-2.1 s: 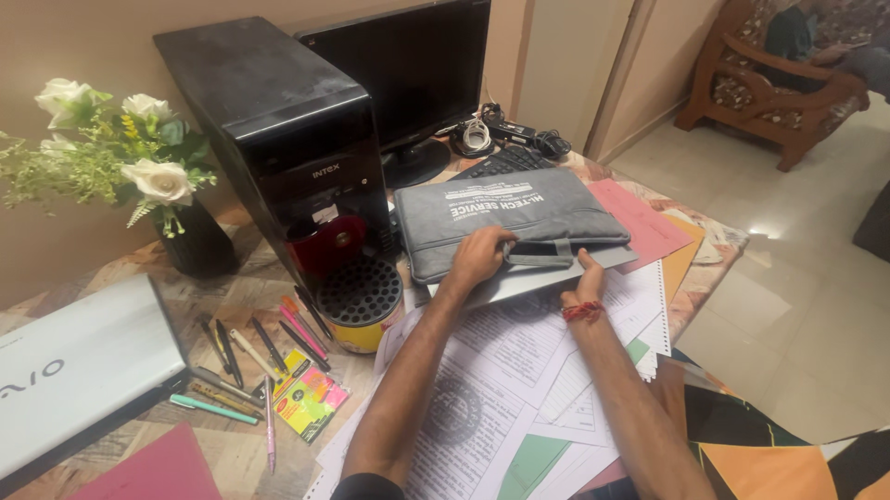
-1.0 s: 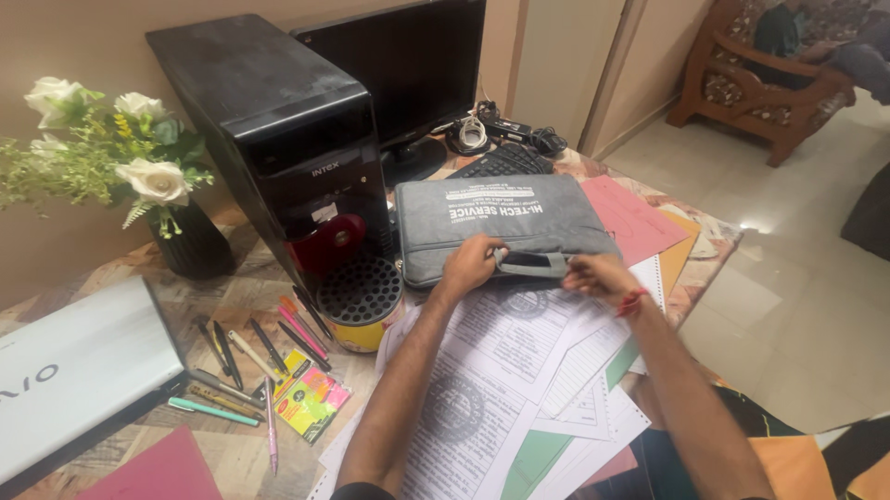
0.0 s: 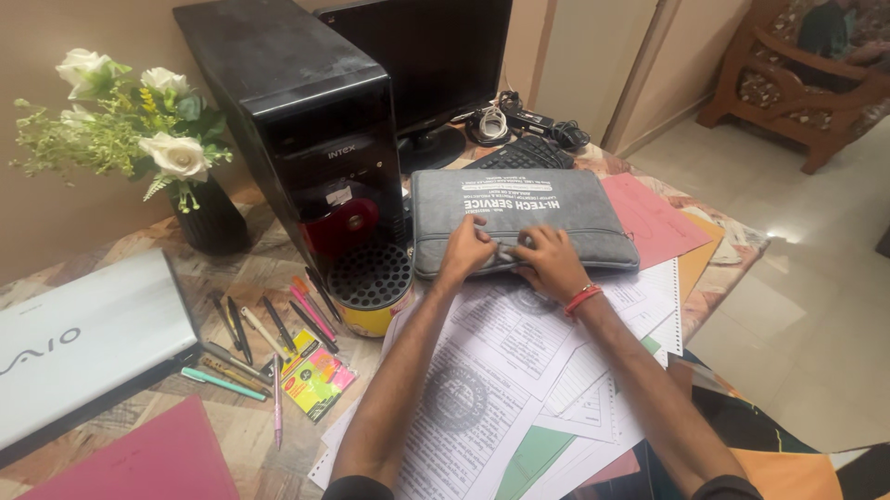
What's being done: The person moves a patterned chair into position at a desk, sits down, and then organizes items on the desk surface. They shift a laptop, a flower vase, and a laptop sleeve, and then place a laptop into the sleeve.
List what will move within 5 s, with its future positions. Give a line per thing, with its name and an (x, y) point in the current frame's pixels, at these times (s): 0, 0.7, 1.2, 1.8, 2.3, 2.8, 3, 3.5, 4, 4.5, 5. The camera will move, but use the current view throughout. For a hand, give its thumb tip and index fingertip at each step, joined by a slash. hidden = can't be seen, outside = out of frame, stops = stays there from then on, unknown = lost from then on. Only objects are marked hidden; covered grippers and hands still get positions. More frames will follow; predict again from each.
left hand: (492, 242)/(481, 222) (440, 266)/(428, 241) (448, 279)/(450, 277) (487, 303)/(465, 292) (463, 302)/(459, 291) (467, 283)/(471, 271) (469, 280)/(475, 269) (491, 278)/(493, 270) (479, 285)/(488, 267) (483, 274)/(491, 262) (458, 258)/(463, 242)
right hand: (516, 274)/(509, 255) (547, 266)/(547, 252) (513, 286)/(506, 260) (487, 308)/(480, 278) (471, 308)/(475, 297) (486, 301)/(497, 293) (508, 296)/(515, 289) (507, 293)/(502, 288) (536, 287)/(545, 284) (579, 278)/(588, 276) (607, 276)/(615, 274)

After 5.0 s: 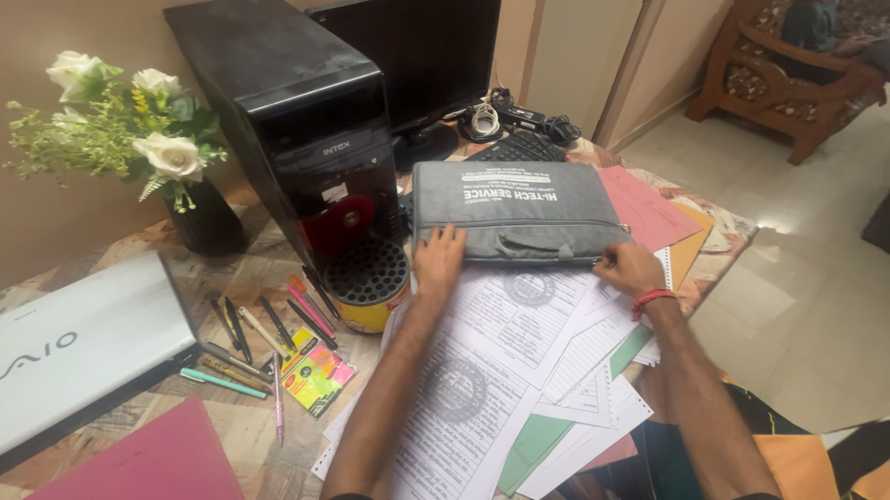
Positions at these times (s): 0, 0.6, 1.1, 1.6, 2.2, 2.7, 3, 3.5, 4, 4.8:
left hand: (453, 251)/(458, 235) (526, 284)/(529, 234) (506, 262)/(523, 241) (511, 263)/(521, 244) (510, 270)/(519, 246) (509, 261)/(519, 246) (506, 258)/(517, 241) (552, 281)/(560, 250) (619, 275)/(619, 268) (610, 282)/(610, 268)
right hand: (598, 266)/(606, 263) (626, 269)/(631, 266) (630, 272)/(640, 271) (642, 261)/(651, 259) (644, 262)/(650, 259) (644, 253)/(652, 254) (642, 263)/(646, 258) (638, 280)/(642, 274) (639, 278)/(648, 272) (636, 256)/(636, 242)

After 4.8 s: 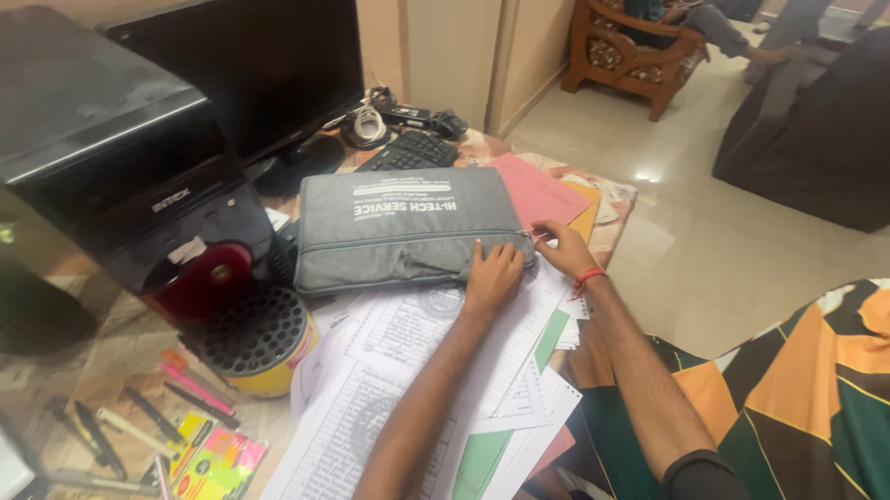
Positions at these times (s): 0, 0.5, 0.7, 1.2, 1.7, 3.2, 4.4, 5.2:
grey Hi-Tech Service laptop sleeve: (412, 228) (416, 226) (409, 227) (408, 224) (419, 224) (461, 228) (412, 271) (254, 378)
left hand: (518, 273)/(516, 259) (460, 261)/(437, 252) (435, 259)/(411, 255) (401, 255)/(380, 250) (347, 231)/(302, 225) (353, 204)/(333, 223) (242, 270)/(238, 300) (15, 445)/(26, 478)
right hand: (537, 240)/(535, 226) (529, 224)/(533, 221) (521, 215)/(520, 212) (491, 220)/(498, 221) (511, 208)/(525, 204) (537, 194)/(535, 199) (486, 192)/(490, 191) (303, 269)/(334, 269)

